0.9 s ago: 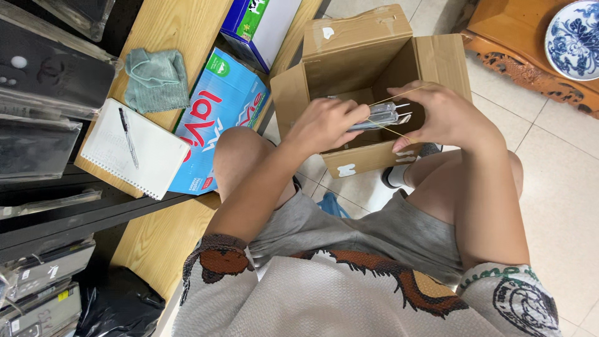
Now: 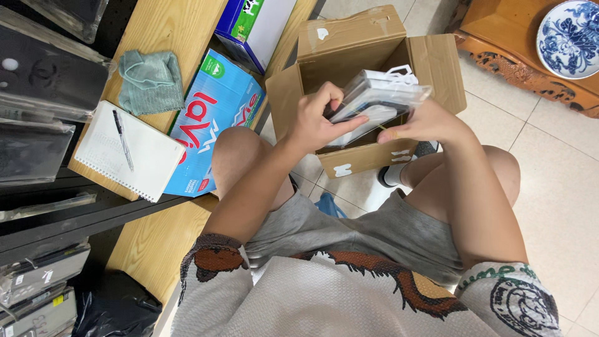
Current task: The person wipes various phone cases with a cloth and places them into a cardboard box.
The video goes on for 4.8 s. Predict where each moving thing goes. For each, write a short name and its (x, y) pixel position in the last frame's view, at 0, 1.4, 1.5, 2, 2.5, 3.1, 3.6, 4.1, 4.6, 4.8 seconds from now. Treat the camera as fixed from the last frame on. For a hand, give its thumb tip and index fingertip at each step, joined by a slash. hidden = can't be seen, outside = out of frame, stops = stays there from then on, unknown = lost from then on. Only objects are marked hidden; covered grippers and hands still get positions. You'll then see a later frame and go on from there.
bundle of packaged phone cases: (374, 106) (367, 86) (366, 87) (359, 83) (348, 81) (340, 75) (363, 92) (364, 85) (367, 76) (367, 67)
yellow rubber band: hidden hidden hidden (355, 99) (356, 88) (343, 79) (365, 103) (361, 93) (363, 83) (355, 77)
left hand: (366, 116)/(338, 110) (354, 91)/(321, 92) (352, 91)/(320, 91) (344, 82)/(312, 89) (334, 81)/(308, 84) (328, 75)/(294, 92) (350, 96)/(314, 101) (328, 74)/(317, 93) (296, 49)/(314, 52) (354, 92)/(330, 49)
right hand: (376, 146)/(379, 96) (355, 114)/(357, 97) (353, 116)/(356, 99) (380, 97)/(380, 116) (405, 80)/(386, 111) (391, 82)/(377, 96) (379, 93)/(386, 65) (381, 84)/(390, 58) (383, 68)/(397, 55) (377, 63)/(399, 56)

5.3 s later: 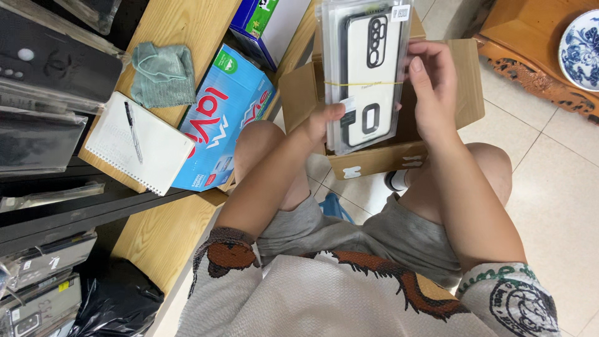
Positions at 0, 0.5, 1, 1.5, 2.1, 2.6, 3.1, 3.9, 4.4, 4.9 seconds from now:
bundle of packaged phone cases: (366, 75) (389, 96) (373, 96) (369, 89) (377, 119) (358, 131) (357, 126) (350, 118) (365, 126) (365, 126)
yellow rubber band: (365, 83) (359, 116) (360, 92) hidden hidden hidden hidden hidden hidden hidden
left hand: (345, 108)/(361, 95) (311, 122)/(377, 80) (335, 104)/(352, 96) (342, 122)/(334, 104) (314, 119)/(324, 77) (317, 126)/(319, 92) (315, 128)/(316, 94) (312, 126)/(313, 92) (314, 127)/(317, 90) (362, 100)/(346, 96)
right hand: (415, 62)/(418, 53) (412, 112)/(384, 80) (378, 100)/(379, 89) (380, 95)/(396, 89) (376, 125)/(392, 122) (372, 143)/(376, 144) (362, 135)/(378, 133) (354, 133)/(360, 126) (373, 125)/(378, 122) (381, 97)/(386, 95)

